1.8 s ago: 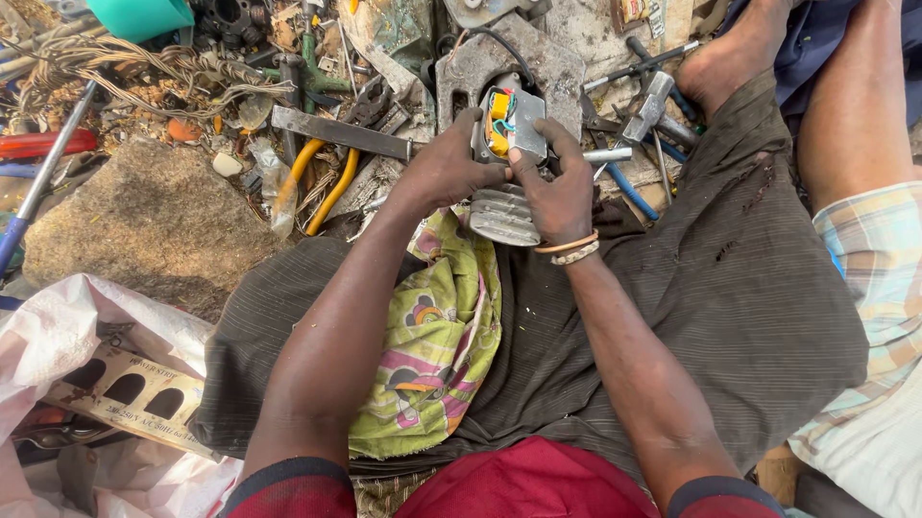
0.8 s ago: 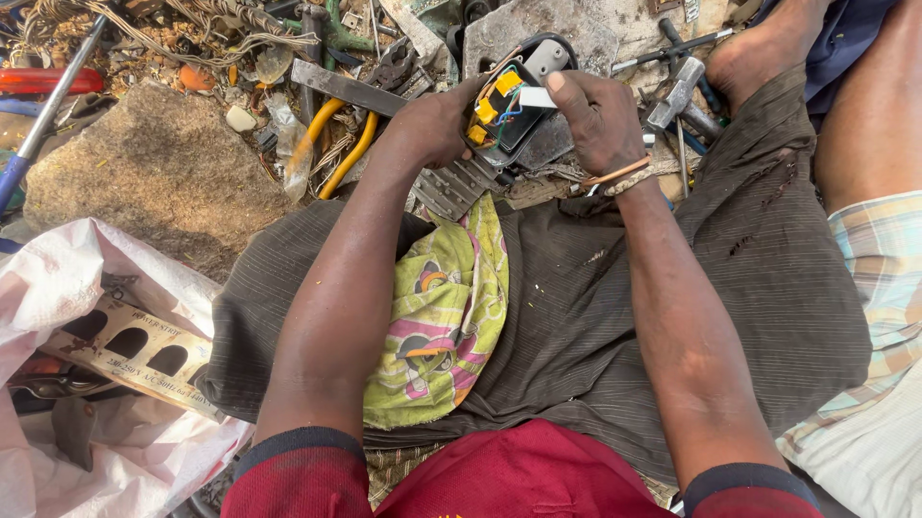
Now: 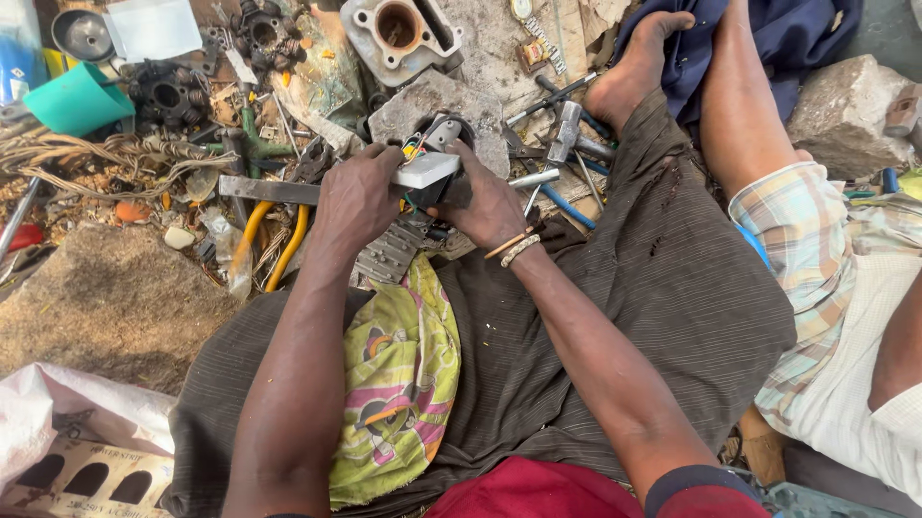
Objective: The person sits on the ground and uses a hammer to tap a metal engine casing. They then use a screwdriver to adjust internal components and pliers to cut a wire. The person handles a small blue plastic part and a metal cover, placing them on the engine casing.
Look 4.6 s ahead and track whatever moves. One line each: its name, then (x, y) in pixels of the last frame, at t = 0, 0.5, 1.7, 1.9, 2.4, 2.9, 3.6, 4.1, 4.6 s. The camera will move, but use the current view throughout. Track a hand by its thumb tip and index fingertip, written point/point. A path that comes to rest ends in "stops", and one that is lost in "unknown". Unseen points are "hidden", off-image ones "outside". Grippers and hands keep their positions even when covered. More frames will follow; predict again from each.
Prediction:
flat silver-white cover module: (426, 171) (426, 182) (364, 143) (371, 148) (381, 139) (370, 145) (367, 152) (367, 152) (376, 140)
yellow-handled screwdriver: hidden hidden hidden hidden hidden hidden hidden (621, 188) (641, 169)
left hand: (391, 187)/(394, 167) (423, 226)/(409, 153) (322, 115)/(340, 112) (333, 109)/(329, 101) (413, 184)/(399, 132) (377, 159)/(352, 116) (273, 102)/(262, 101) (310, 114)/(298, 110) (381, 156)/(369, 149)
right hand: (434, 217)/(460, 145) outside (418, 230)/(455, 145) (433, 241)/(450, 146) (595, 180)/(595, 178) (540, 238)/(559, 230) (542, 138)/(537, 133) (627, 163)/(633, 160) (683, 152)/(673, 146)

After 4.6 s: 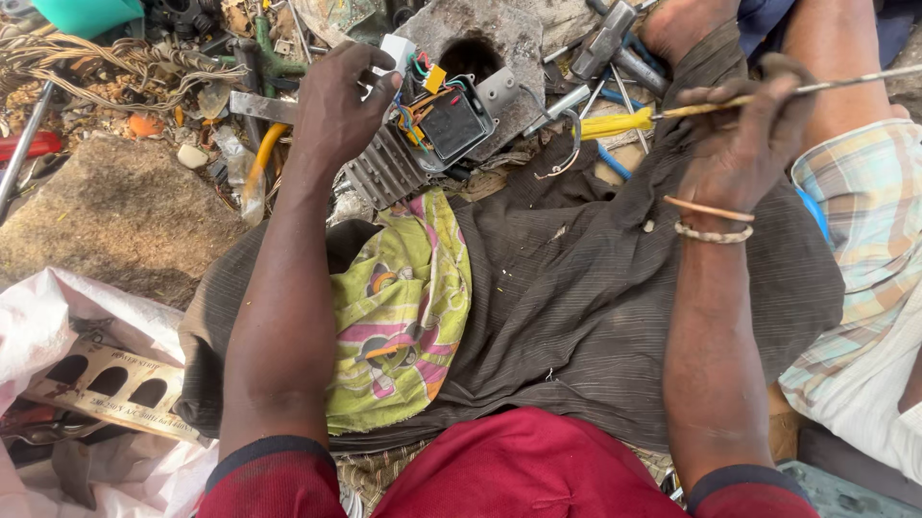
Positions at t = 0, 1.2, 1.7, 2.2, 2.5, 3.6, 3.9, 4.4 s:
flat silver-white cover module: (395, 60) (386, 77) stops
yellow-handled screwdriver: (691, 111) (644, 184) (653, 258) (660, 320) (664, 360) (558, 143) (568, 114) (600, 118)
silver tubular socket wrench: (558, 109) (610, 111) (848, 467) hidden hidden hidden hidden hidden
left hand: (398, 78)/(386, 70) (375, 79)/(366, 64) unknown
right hand: (746, 92)/(734, 85) (624, 116)/(645, 115) (863, 470)/(881, 470) (759, 516)/(767, 513) (648, 393)/(657, 371) (584, 168)/(591, 152) (602, 126)/(609, 107) (630, 117)/(630, 124)

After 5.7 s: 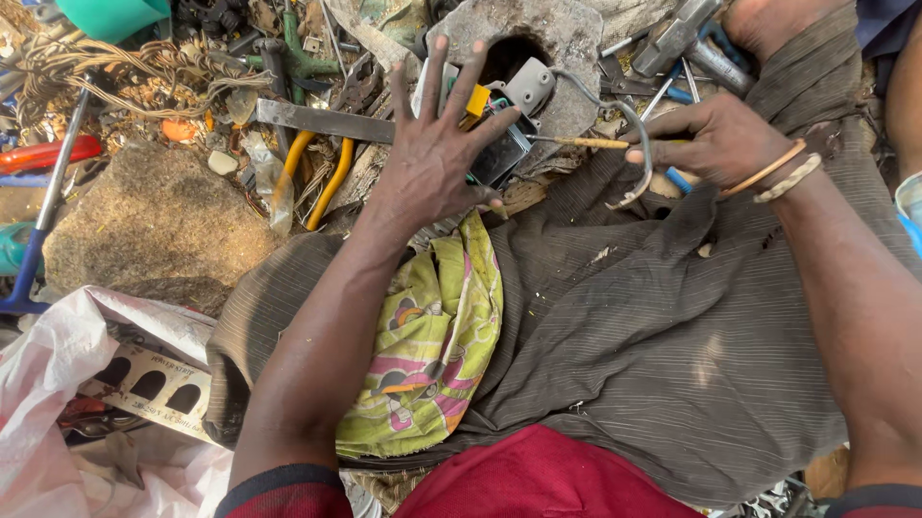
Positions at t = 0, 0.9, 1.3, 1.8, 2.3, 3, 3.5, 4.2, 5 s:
grey finned metal casing with cable: (493, 155) (479, 146) (485, 147) (484, 152) (436, 175) (436, 175) (448, 164) (401, 208) (424, 219)
flat silver-white cover module: (432, 89) (432, 89) (432, 89) (432, 89) (432, 89) (432, 89) (427, 95) (416, 105) (444, 135)
small blue plastic box: (497, 151) hidden hidden hidden (458, 138) (341, 99) (323, 96) stops
yellow-handled screwdriver: (612, 144) (564, 173) (552, 186) (548, 190) (546, 187) (552, 177) (566, 279) stops
left hand: (497, 215)/(516, 105) (523, 156)/(515, 91) (523, 159)/(526, 107) (512, 179)/(512, 122) (461, 140)/(439, 99) (353, 73)/(313, 48) (462, 124)/(444, 87) (431, 246)/(458, 169) (441, 256)/(476, 192)
right hand: (632, 161)/(629, 146) (592, 189)/(599, 165) (584, 204)/(591, 178) (579, 211)/(585, 182) (577, 208)/(587, 183) (588, 207)/(595, 180) (597, 237)/(627, 189) (519, 205)/(517, 191) (514, 211)/(509, 198)

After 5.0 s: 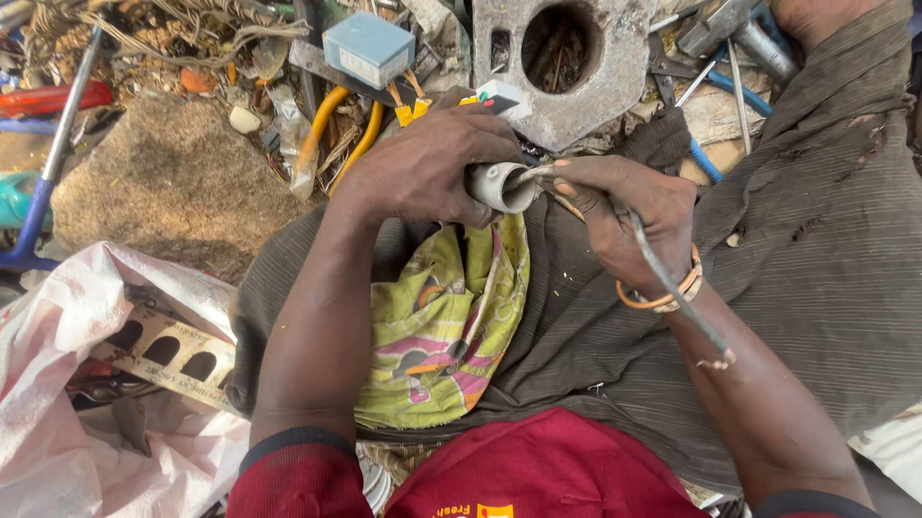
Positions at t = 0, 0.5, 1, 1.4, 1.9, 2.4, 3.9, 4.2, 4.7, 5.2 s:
grey finned metal casing with cable: (483, 184) (507, 156) (483, 181) (491, 180) (487, 191) (480, 195) (468, 200) (497, 185) (504, 163) (492, 158)
small blue plastic box: (369, 50) (392, 74) (407, 87) (406, 88) (406, 88) (406, 90) (402, 90) (413, 86) stops
blue-handled metal snips: (689, 101) (689, 101) (689, 101) (689, 101) (689, 101) (684, 111) (763, 204) (727, 188) (645, 177) (552, 216)
left hand: (482, 228)/(522, 163) (495, 176)/(531, 88) (490, 153)/(486, 142) (488, 173)/(478, 165) (479, 170)/(484, 163) (493, 176)/(488, 157) (486, 181)/(491, 154) (529, 131)/(525, 121) (529, 105)/(529, 93) (504, 111)/(519, 85)
right hand: (567, 182)/(565, 168) (632, 94)/(622, 113) (532, 78)/(543, 87) (536, 60)/(545, 60) (684, 64)/(689, 64) (667, 164)/(690, 146) (736, 241)/(720, 138) (669, 236)/(690, 152) (709, 243)/(738, 142) (586, 266)/(555, 223)

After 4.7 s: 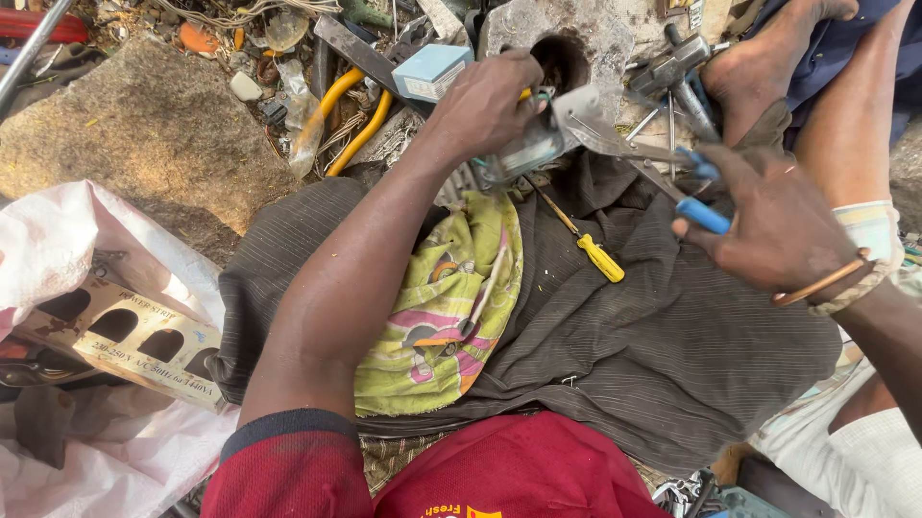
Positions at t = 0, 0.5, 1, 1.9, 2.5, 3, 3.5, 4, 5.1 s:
grey finned metal casing with cable: (521, 148) (512, 144) (504, 152) (500, 158) (507, 146) (503, 158) (516, 196) (490, 198) (484, 181)
flat silver-white cover module: hidden hidden hidden hidden hidden (439, 82) (463, 93) (434, 96) (418, 100)
small blue plastic box: (434, 73) (435, 79) (434, 80) (435, 82) (424, 76) (430, 93) (439, 119) (403, 120) (379, 127)
blue-handled metal snips: (648, 163) (572, 189) (546, 189) (533, 194) (609, 216) (648, 232) (630, 217) (673, 189) (627, 160)
left hand: (526, 113)/(526, 104) (505, 115)/(520, 94) (488, 120)/(496, 120) (490, 132)/(494, 120) (530, 82)/(528, 42) (604, 114)/(579, 114) (583, 172)/(590, 150) (570, 186)/(580, 164) (586, 94)/(581, 103)
right hand: (680, 232)/(701, 153) (585, 246)/(547, 216) (552, 233)/(530, 226) (518, 239)/(506, 252) (585, 283)/(618, 240) (611, 294)/(667, 246) (612, 276)/(673, 205) (741, 259)/(762, 134) (656, 202)/(673, 130)

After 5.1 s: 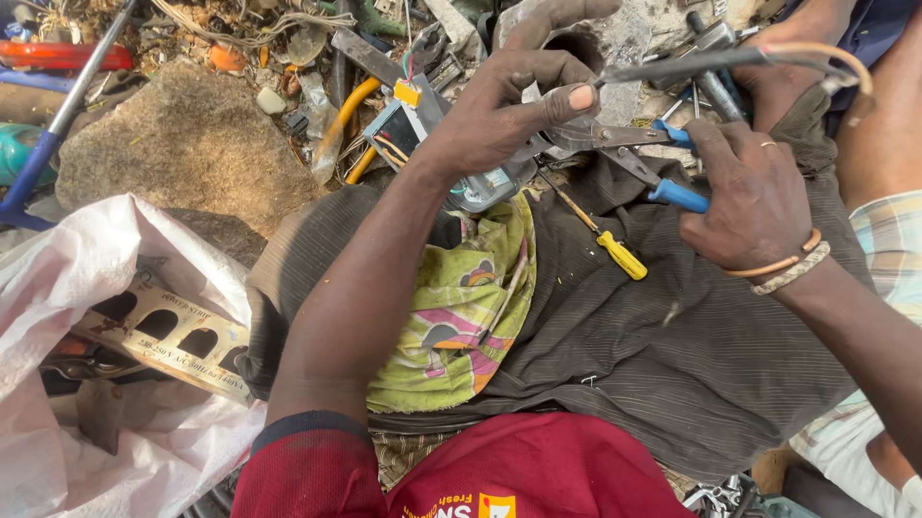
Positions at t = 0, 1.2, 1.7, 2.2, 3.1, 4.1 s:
grey finned metal casing with cable: (493, 180) (476, 151) (481, 153) (472, 146) (476, 137) (461, 141)
small blue plastic box: (389, 132) (388, 112) (384, 111) (380, 106) hidden (371, 108)
blue-handled metal snips: (634, 154) (561, 144) (641, 102) (631, 89) (532, 141) (631, 79)
left hand: (590, 90)/(589, 98) (480, 19)/(495, 78) (556, 74)/(570, 77) (526, 44)/(548, 53) (492, 19)/(510, 22) (498, 43)/(517, 41)
right hand: (674, 196)/(689, 121) (556, 195)/(587, 155) (698, 146)/(707, 55) (702, 131)/(710, 52) (528, 201)/(551, 171) (687, 133)/(702, 61)

